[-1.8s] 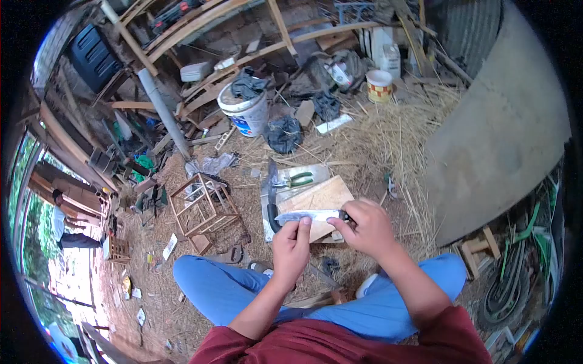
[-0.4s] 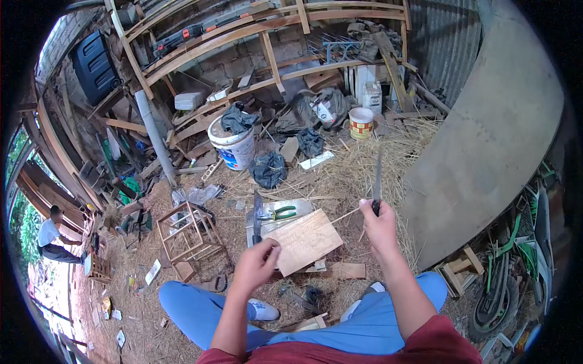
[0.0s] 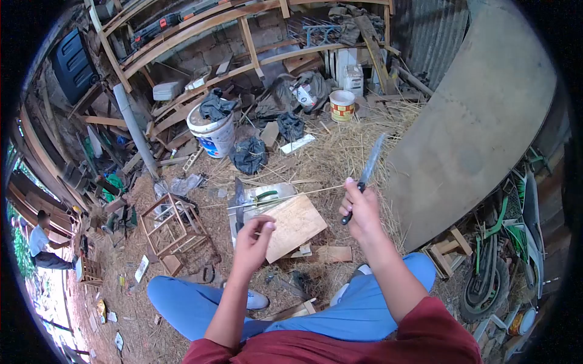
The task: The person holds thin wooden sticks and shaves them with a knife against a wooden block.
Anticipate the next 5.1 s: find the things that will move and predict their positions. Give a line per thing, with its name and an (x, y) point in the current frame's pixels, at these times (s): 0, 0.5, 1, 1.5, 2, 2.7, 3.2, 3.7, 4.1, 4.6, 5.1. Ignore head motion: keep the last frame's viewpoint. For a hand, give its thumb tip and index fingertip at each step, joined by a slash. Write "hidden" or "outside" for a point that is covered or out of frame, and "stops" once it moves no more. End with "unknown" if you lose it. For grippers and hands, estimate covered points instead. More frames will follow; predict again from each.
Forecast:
black-handled knife: (364, 177) (338, 196) (324, 207) (320, 204) (316, 201) (300, 226) (305, 219) (315, 219) (318, 218) (354, 220) (355, 216)
short thin wooden stick: (287, 196) (260, 215) (242, 196) (234, 198) (239, 177) (279, 221) (276, 224) (272, 231) (273, 242) (268, 194) (303, 218)
left hand: (271, 225)/(272, 222) (286, 215)/(285, 211) (256, 205)/(256, 206) (244, 214)/(243, 212) (248, 206)/(247, 206) (267, 233)/(265, 233) (263, 234)/(262, 235) (257, 246)/(257, 246) (255, 255)/(256, 254) (262, 212)/(263, 213) (288, 230)/(288, 230)
right hand: (348, 179)/(349, 189) (322, 201)/(322, 210) (309, 218)/(310, 226) (309, 218)/(310, 222) (308, 213)/(306, 218) (306, 235)/(307, 228) (314, 224)/(312, 220) (323, 224)/(326, 225) (325, 226)/(327, 227) (345, 227)/(348, 229) (347, 221)/(348, 225)

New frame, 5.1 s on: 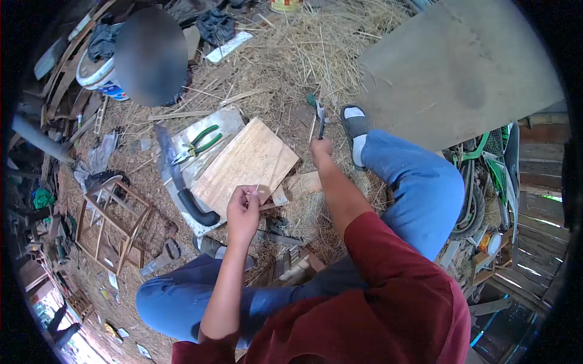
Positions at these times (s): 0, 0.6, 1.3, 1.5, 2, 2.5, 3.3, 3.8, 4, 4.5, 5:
black-handled knife: (322, 129) (320, 129) (328, 130) (333, 133) (340, 149) (337, 153) (337, 156) (435, 130) (450, 125) (463, 123) (449, 112)
short thin wooden stick: (273, 168) (282, 137) (281, 138) (280, 141) (267, 157) (263, 154) (297, 143) (286, 139) (307, 137) (311, 164) (290, 155)
long bamboo strip: hidden (317, 115) (331, 105) (336, 104) (345, 107) (341, 106) (336, 114) (395, 123) (403, 120) (393, 131) (396, 109)
left hand: (256, 192)/(257, 192) (268, 166)/(270, 168) (269, 169)/(271, 169) (267, 175)/(269, 174) (262, 189)/(262, 191) (261, 190)/(262, 192) (285, 181)/(278, 177) (281, 179)/(270, 176) (299, 186)/(286, 184) (324, 208)/(316, 210) (315, 215)/(292, 215)
right hand: (313, 137)/(314, 140) (308, 138)/(310, 140) (316, 141)/(319, 143) (319, 141)/(324, 141) (324, 152)/(329, 152) (325, 155)/(325, 159) (325, 163)/(329, 163) (418, 127)/(416, 130) (430, 124)/(426, 127) (454, 107)/(448, 107) (440, 99)/(433, 89)

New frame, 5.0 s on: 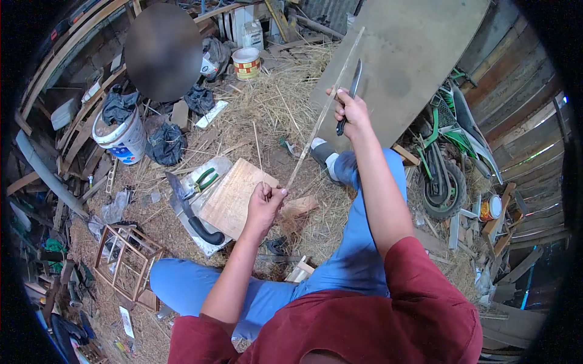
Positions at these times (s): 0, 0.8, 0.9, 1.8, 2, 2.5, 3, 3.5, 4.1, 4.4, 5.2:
black-handled knife: (351, 96) (341, 93) (341, 92) (306, 135) (282, 140) (276, 110) (284, 145) (249, 192) (248, 209) (241, 232) (248, 222)
short thin wooden stick: (259, 153) (269, 159) (272, 159) (253, 149) (252, 154) (240, 182) (241, 192) (232, 215) (238, 223) (240, 222) (248, 219)
long bamboo strip: (323, 114) (317, 109) (317, 110) (290, 146) (277, 156) (255, 121) (259, 141) stops
left hand: (285, 191)/(270, 195) (287, 193)/(275, 199) (289, 193)/(276, 198) (283, 183)/(270, 189) (279, 187)/(268, 194) (240, 200)/(244, 200) (239, 212)/(238, 214) (224, 237)/(223, 243) (228, 244)/(230, 247) (229, 243)/(232, 246) (234, 240)/(236, 242)
right hand: (339, 91)/(335, 88) (322, 99)/(327, 93) (322, 99)/(328, 93) (292, 133)/(291, 136) (268, 149)/(271, 147) (271, 124)/(274, 123) (285, 152)/(286, 156) (253, 205)/(255, 203) (257, 218)/(263, 220) (253, 235)/(260, 235) (257, 231)/(266, 235)

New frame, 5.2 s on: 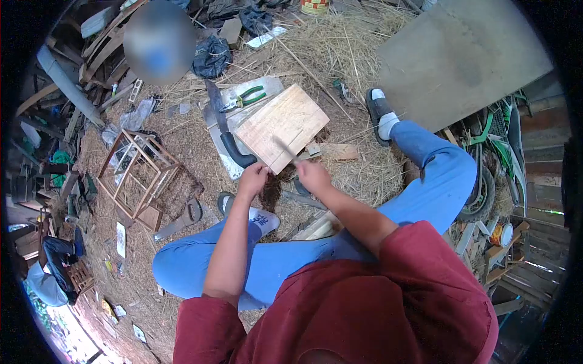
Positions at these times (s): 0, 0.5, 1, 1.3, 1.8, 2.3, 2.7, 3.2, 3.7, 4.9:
black-handled knife: (288, 151) (284, 158) (283, 164) (294, 153) (291, 150) (288, 152) (293, 150) (299, 146) (300, 147) (286, 154)

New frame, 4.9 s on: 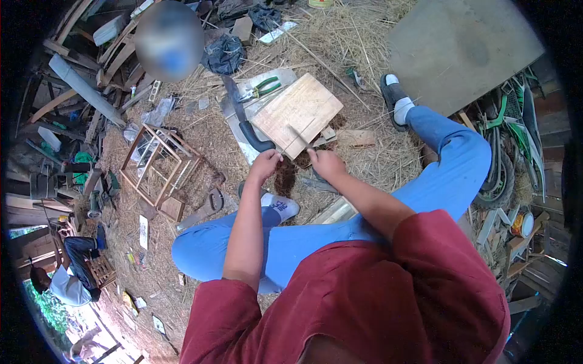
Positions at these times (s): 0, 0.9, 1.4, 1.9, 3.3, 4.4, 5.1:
black-handled knife: (302, 139) (316, 130) (313, 129) (302, 139) (299, 139) (313, 122) (260, 136)
short thin wooden stick: (299, 136) (296, 137) (295, 137) (295, 136) (294, 138) (283, 127) (181, 140)
left hand: (279, 154)/(280, 161) (278, 154)/(279, 159) (277, 155)/(278, 161) (276, 154)/(277, 159) (274, 156)/(273, 157) (260, 146)/(258, 146) (189, 170)/(192, 168)
right hand: (310, 151)/(318, 161) (316, 145)/(323, 154) (318, 139)/(322, 151) (310, 148)/(318, 156) (311, 147)/(319, 158) (319, 135)/(324, 145) (268, 145)/(275, 156)

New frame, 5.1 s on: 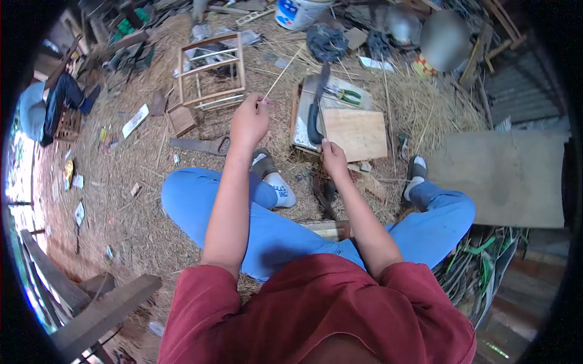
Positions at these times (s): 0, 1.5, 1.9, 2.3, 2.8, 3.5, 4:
black-handled knife: (323, 127) (219, 140) (216, 149) (221, 146) (198, 158) (180, 157) (161, 147)
short thin wooden stick: (281, 75) (143, 118) (142, 143) (149, 156) (148, 138) (103, 166) (122, 163)
hand saw: (200, 146) (200, 146) (199, 145) (206, 146) (190, 151) (166, 149) (152, 144)
left hand: (265, 102)/(266, 103) (161, 133)/(163, 128) (160, 156)/(161, 150) (165, 159)/(164, 155) (141, 156)/(142, 150) (113, 172)/(112, 168) (134, 173)/(135, 171)
right hand: (325, 140)/(320, 152) (230, 150)/(236, 147) (227, 153)/(225, 140) (233, 148)/(231, 137) (208, 165)/(210, 149) (191, 164)/(189, 152) (166, 153)/(164, 143)

